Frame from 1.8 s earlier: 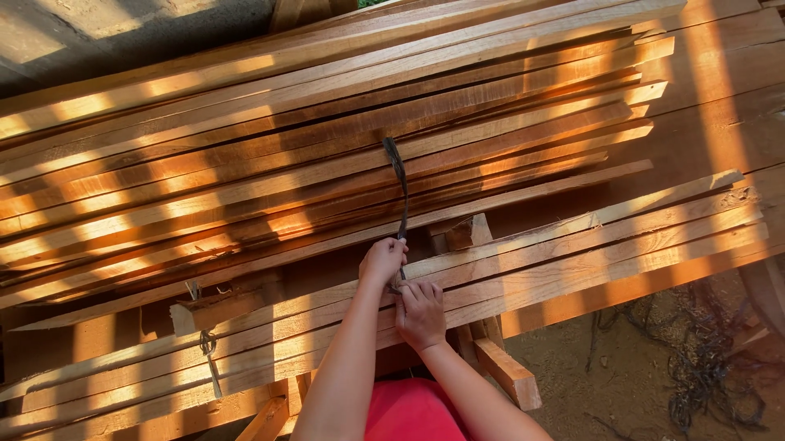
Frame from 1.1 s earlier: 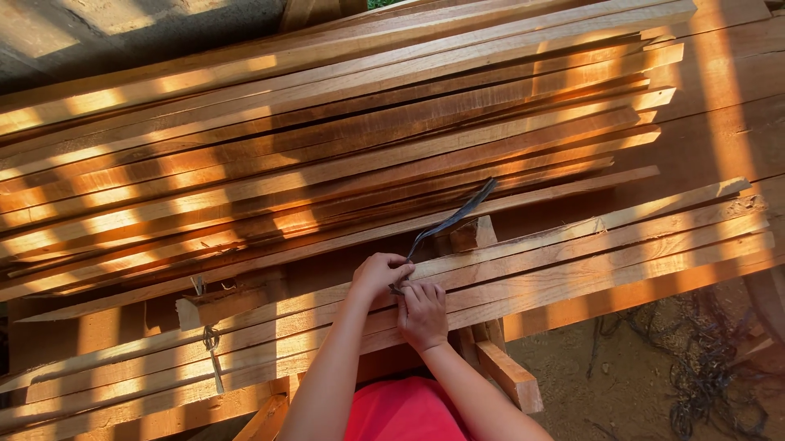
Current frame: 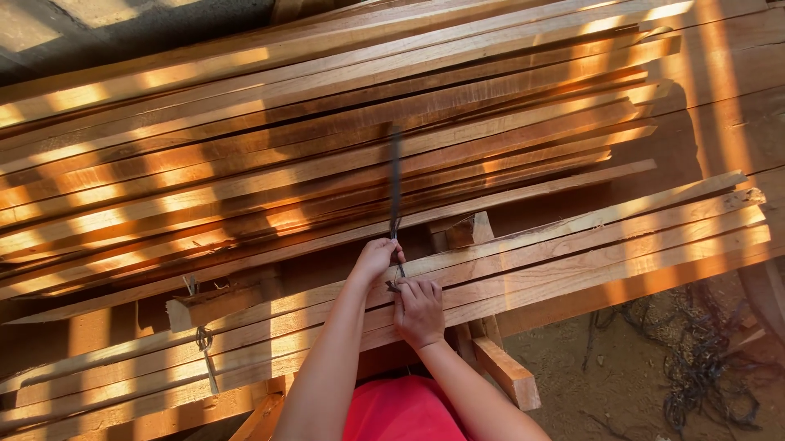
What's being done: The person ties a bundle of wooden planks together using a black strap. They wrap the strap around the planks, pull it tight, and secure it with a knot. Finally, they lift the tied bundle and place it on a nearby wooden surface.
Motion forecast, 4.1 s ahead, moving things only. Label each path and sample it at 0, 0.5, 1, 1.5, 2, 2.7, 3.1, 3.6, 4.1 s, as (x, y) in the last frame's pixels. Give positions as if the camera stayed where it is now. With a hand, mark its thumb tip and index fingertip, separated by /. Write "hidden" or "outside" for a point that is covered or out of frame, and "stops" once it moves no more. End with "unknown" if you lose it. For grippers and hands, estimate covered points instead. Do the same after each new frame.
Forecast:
left hand: (398, 241)/(405, 253) (396, 243)/(404, 252) (392, 242)/(401, 251) (402, 242)/(406, 254) (404, 268)/(403, 263) stops
right hand: (395, 291)/(396, 286) (403, 262)/(400, 277) (396, 284)/(396, 291) stops

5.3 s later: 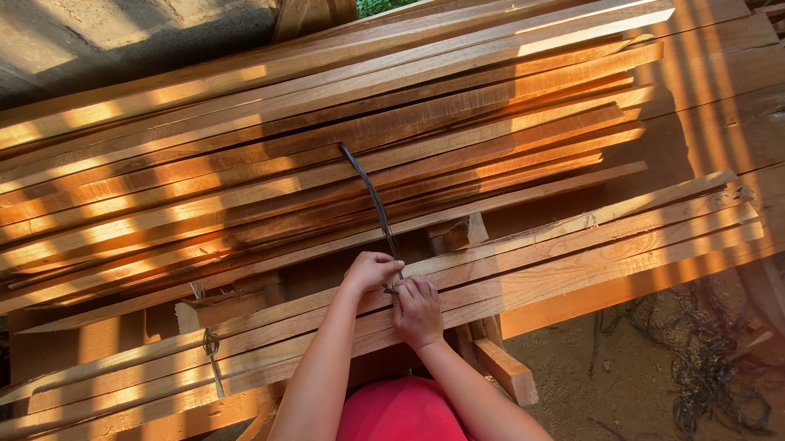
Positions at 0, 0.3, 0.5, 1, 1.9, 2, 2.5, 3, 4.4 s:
left hand: (401, 267)/(398, 267) (400, 264)/(398, 265) (399, 264)/(398, 266) (397, 251)/(405, 263) stops
right hand: (393, 291)/(395, 290) (393, 292)/(395, 290) (393, 292)/(396, 289) (393, 290)/(396, 289) (397, 264)/(394, 281) (400, 276)/(394, 292) (407, 267)/(397, 283) (404, 255)/(393, 273) (401, 253)/(392, 241)

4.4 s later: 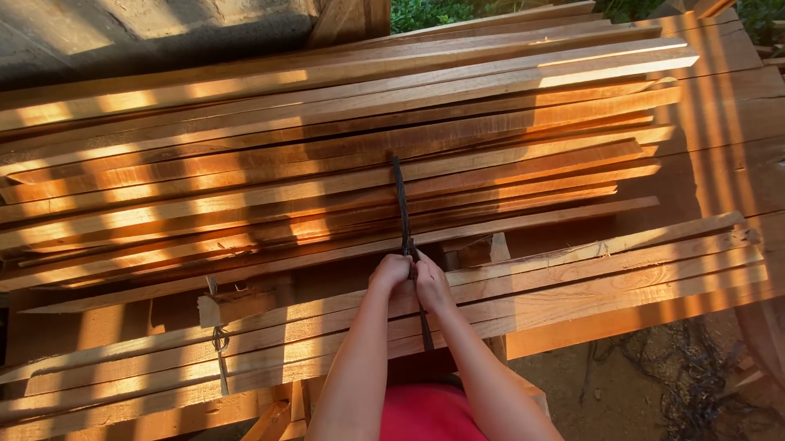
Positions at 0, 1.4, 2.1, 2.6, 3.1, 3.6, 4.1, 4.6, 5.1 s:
black strap: (408, 250) (410, 258) (417, 256) (419, 256) (415, 259) (419, 272) stops
left hand: (411, 258)/(412, 266) (409, 239)/(414, 242) (406, 276)/(407, 272) (413, 270)/(410, 268) stops
right hand: (418, 263)/(408, 251) (410, 262)/(404, 267) (414, 262)/(414, 268) (415, 264)/(418, 263) (416, 270)/(410, 262) (419, 268)/(415, 266) (419, 273)/(421, 277) (416, 271)/(418, 275) (415, 269)/(416, 265)

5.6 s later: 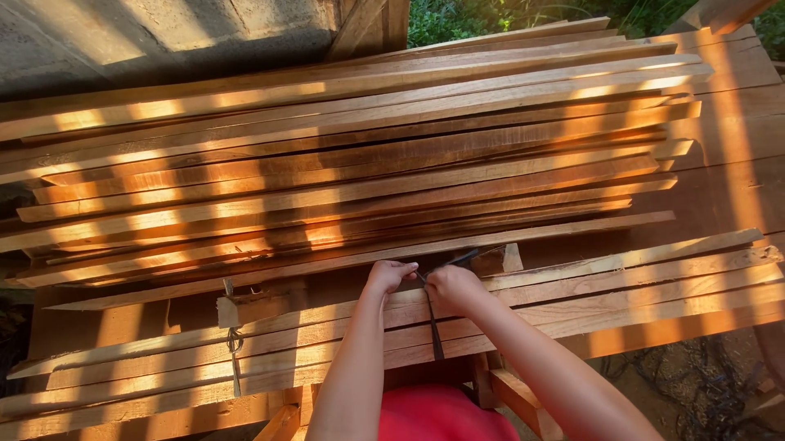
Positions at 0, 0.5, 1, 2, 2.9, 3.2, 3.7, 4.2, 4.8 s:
black strap: (426, 283) (428, 291) (426, 289) (437, 293) (428, 312) stops
left hand: (416, 268)/(414, 272) (417, 265)/(413, 271) (431, 273)/(426, 277) (421, 264)/(427, 277) (411, 279)/(402, 269) (385, 326)/(342, 289) (381, 368)/(356, 306) (377, 359)/(363, 306) (381, 365)/(362, 312)
right hand: (432, 289)/(441, 294) (436, 302)/(446, 309) (425, 298)/(437, 302) (431, 300)/(426, 307) (430, 305)/(441, 290) (392, 347)/(423, 285) (397, 357)/(423, 284) (405, 361)/(422, 290) (387, 338)/(400, 288)

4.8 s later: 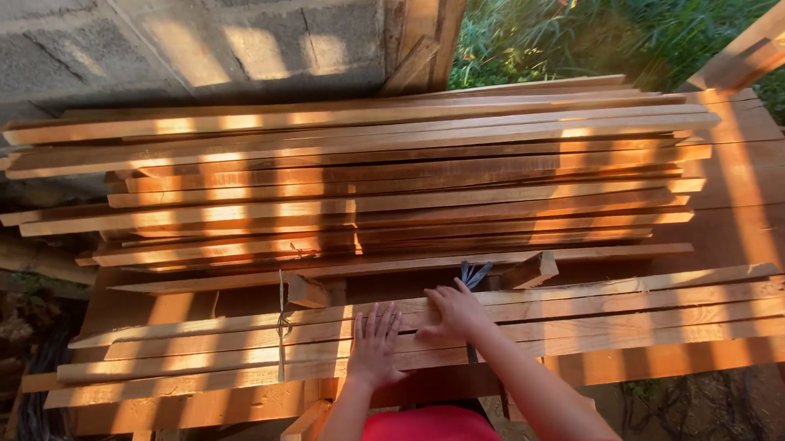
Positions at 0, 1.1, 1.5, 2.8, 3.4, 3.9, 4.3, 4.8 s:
bundle of wooden planks: (444, 333) (441, 342) (441, 349) (457, 337) (434, 337) (426, 326) (422, 322) (416, 320)
left hand: (410, 371)/(396, 314) (410, 374)/(403, 328) (396, 395)/(394, 401) (393, 340)/(401, 335) (402, 342)/(411, 340) (393, 340)/(397, 333) (411, 350)/(412, 337) (406, 330)/(417, 325)
right hand: (420, 340)/(432, 294) (413, 343)/(433, 308) (412, 352)/(437, 314) (429, 347)/(439, 308) (465, 346)/(453, 307) (445, 335)/(434, 301) (449, 346)/(439, 285) (457, 326)/(436, 289)

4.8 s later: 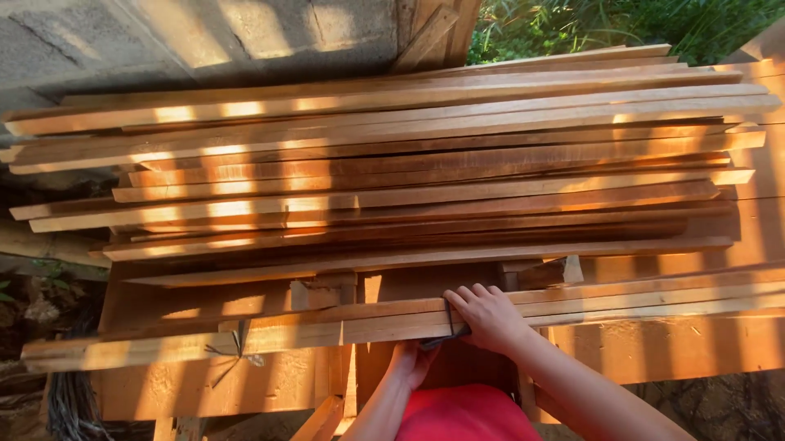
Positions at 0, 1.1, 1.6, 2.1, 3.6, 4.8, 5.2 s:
bundle of wooden planks: (427, 318) (428, 317) (428, 315) (431, 312) (431, 348) (426, 334) (427, 338)
left hand: (416, 328)/(427, 323) (450, 351)/(442, 327) (435, 334)/(413, 290) (403, 332)/(414, 288) (399, 361)/(414, 359) (392, 347)/(414, 342) (385, 346)/(405, 340)
right hand: (470, 329)/(449, 291) (451, 338)/(453, 290) (447, 340)/(452, 288) (449, 339)/(450, 289) (437, 329)/(454, 310) (422, 300)/(447, 310) (420, 299)/(447, 313)

